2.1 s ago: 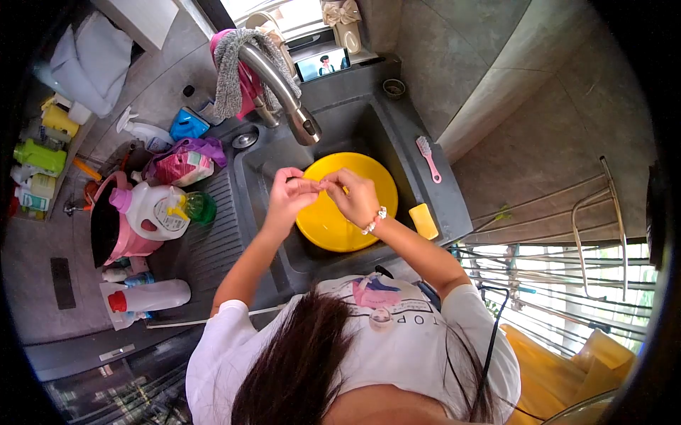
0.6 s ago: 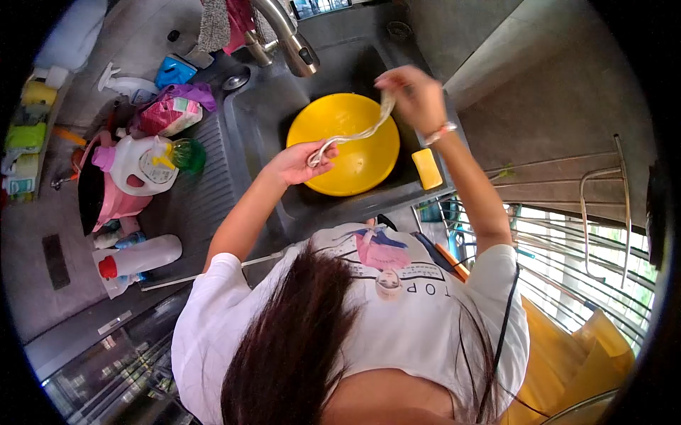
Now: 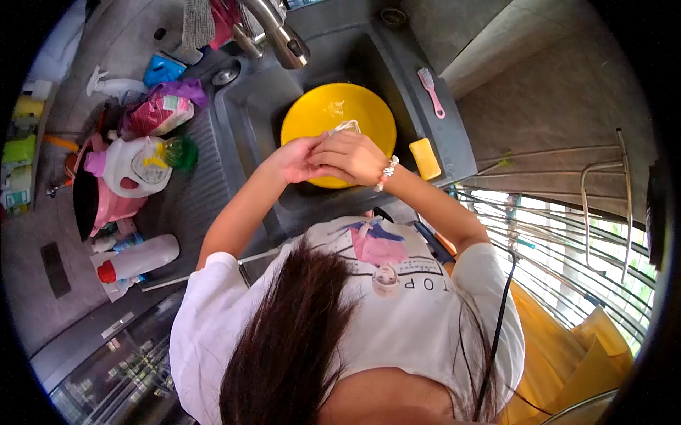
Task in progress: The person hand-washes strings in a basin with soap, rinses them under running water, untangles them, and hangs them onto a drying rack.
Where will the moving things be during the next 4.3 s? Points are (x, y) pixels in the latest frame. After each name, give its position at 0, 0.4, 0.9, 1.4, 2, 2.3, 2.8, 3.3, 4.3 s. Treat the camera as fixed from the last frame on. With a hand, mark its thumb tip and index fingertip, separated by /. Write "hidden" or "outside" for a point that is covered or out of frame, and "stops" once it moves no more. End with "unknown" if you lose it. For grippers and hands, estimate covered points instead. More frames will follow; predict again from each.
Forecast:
bunch of white strings: (345, 127) (329, 134) (340, 90) (341, 96) (341, 102) (339, 115) (336, 109) (336, 111) (370, 151)
left hand: (322, 137)/(337, 143) (319, 123)/(315, 138) (301, 92)/(307, 106) (343, 120)/(338, 106) (342, 134)/(318, 83) (342, 133)/(345, 104) (336, 120)/(335, 87) (323, 139)/(306, 115) (299, 158)/(297, 158)
right hand: (329, 173)/(321, 162) (329, 144)/(321, 141) (365, 91)/(359, 107) (332, 95)/(326, 94) (335, 99)/(326, 111) (329, 110)/(312, 102) (351, 92)/(318, 98) (333, 91)/(328, 104) (371, 139)/(369, 145)

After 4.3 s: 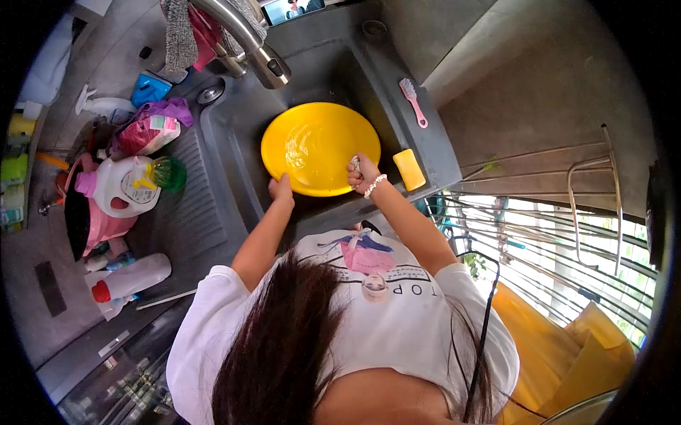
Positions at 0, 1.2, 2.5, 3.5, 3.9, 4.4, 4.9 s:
bunch of white strings: (354, 165) (372, 166) (406, 201) (379, 227) hidden hidden hidden
yellow plastic basin: (320, 149) (306, 145) (323, 141) stops
left hand: (286, 174)/(284, 173) (266, 141)/(265, 140) (370, 168)/(389, 169) (343, 164)/(354, 157) (364, 166)/(365, 173) unknown
right hand: (355, 153)/(353, 159) (371, 147)/(367, 160) (497, 205)/(473, 209) unknown

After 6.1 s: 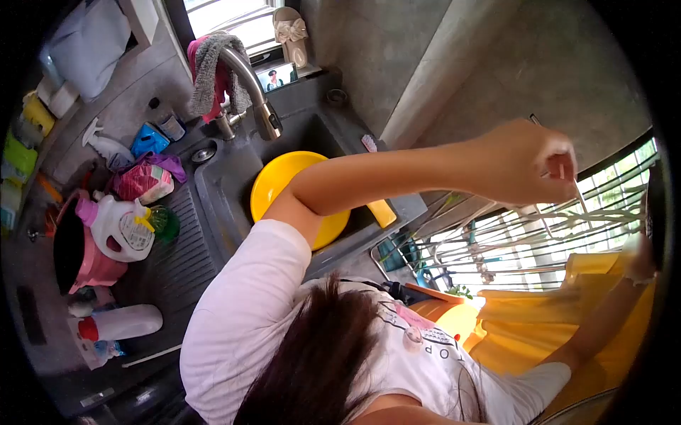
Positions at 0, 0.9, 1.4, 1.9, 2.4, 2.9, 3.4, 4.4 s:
bunch of white strings: (580, 216) (615, 205) (626, 201) (617, 316) (553, 323) (493, 313) (461, 313) (550, 307)

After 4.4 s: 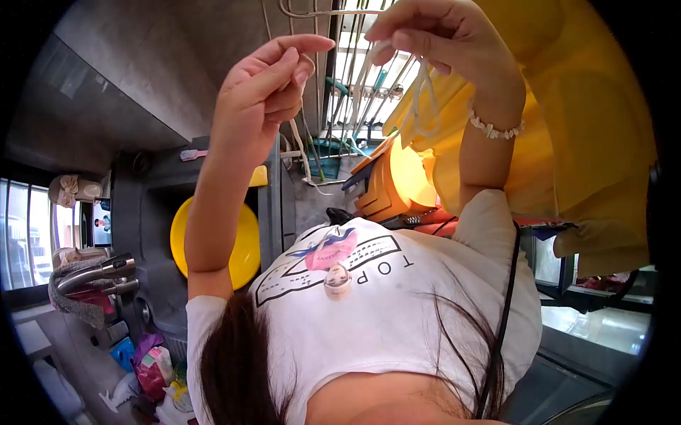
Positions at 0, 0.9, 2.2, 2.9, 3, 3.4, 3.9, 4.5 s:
bunch of white strings: (420, 101) (304, 127) (271, 28) (285, 47) (287, 48) outside hidden hidden
left hand: (292, 53)/(318, 39) (329, 42)/(332, 24) outside outside outside unknown
right hand: (398, 52)/(377, 39) (438, 198)/(355, 172) outside outside/(332, 6) outside/(314, 10) unknown

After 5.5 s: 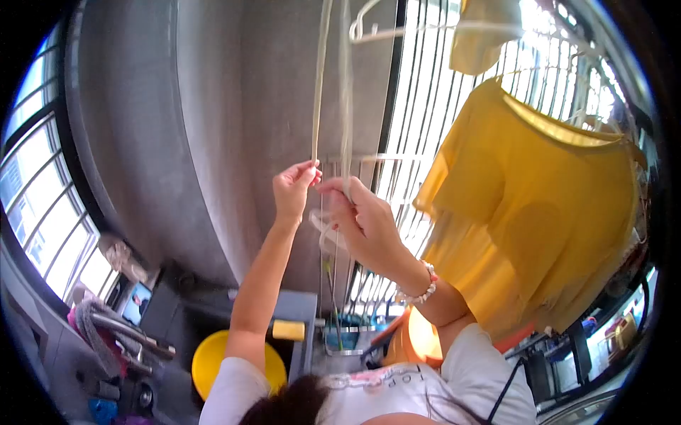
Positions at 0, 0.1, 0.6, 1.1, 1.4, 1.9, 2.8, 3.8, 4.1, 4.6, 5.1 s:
bunch of white strings: (334, 117) (337, 161) (339, 163) (333, 111) (320, 119) (322, 144) (314, 193) (314, 204) (321, 197) stops
left hand: (312, 167)/(316, 161) (313, 203)/(318, 198) (324, 216)/(329, 210) (329, 200)/(333, 196) (326, 200)/(329, 194) (322, 202)/(326, 198) (320, 211)/(322, 200) (128, 410)/(110, 393) unknown
right hand: (337, 195)/(329, 185) (349, 226)/(342, 222) (357, 216)/(356, 211) (360, 140)/(340, 139) (357, 128)/(316, 137) (334, 178)/(316, 173) (330, 229)/(317, 228) (264, 294)/(261, 287) (204, 326)/(197, 319) (181, 314)/(174, 310) (150, 235)/(134, 223)

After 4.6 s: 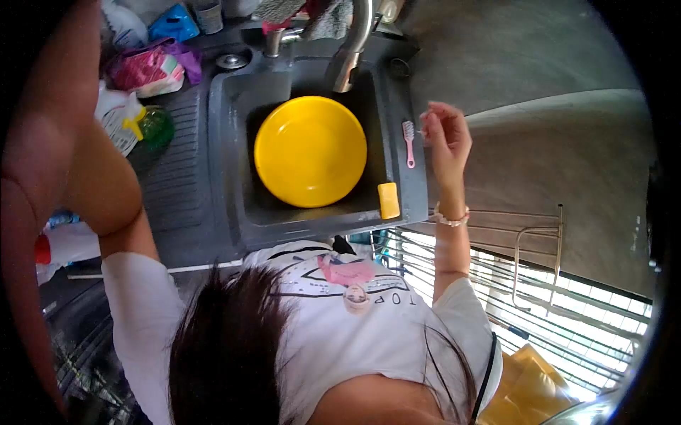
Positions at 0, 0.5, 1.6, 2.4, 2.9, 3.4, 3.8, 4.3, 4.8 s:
pink scrub brush: (409, 143) (409, 143) (405, 134) (410, 97) (410, 97) (410, 97) hidden hidden hidden
smartphone: (367, 22) (367, 22) (367, 22) (367, 22) (348, 11) (353, 29) (357, 125) (201, 324) (157, 383)
left hand: (138, 15)/outside (360, 91)/(376, 76) (313, 131)/(317, 135) (288, 161)/(291, 161) (265, 221)/(264, 215) (265, 289)/(259, 282) (201, 356)/(198, 352) (192, 408)/(189, 404) outside
right hand: (435, 119)/(435, 105) (589, 138)/(596, 110) (411, 144)/(420, 142) (387, 54)/(389, 37) (350, 23)/outside (360, 29)/(356, 11) (372, 132)/(363, 101) (221, 316)/(181, 312) (157, 376)/(145, 387)

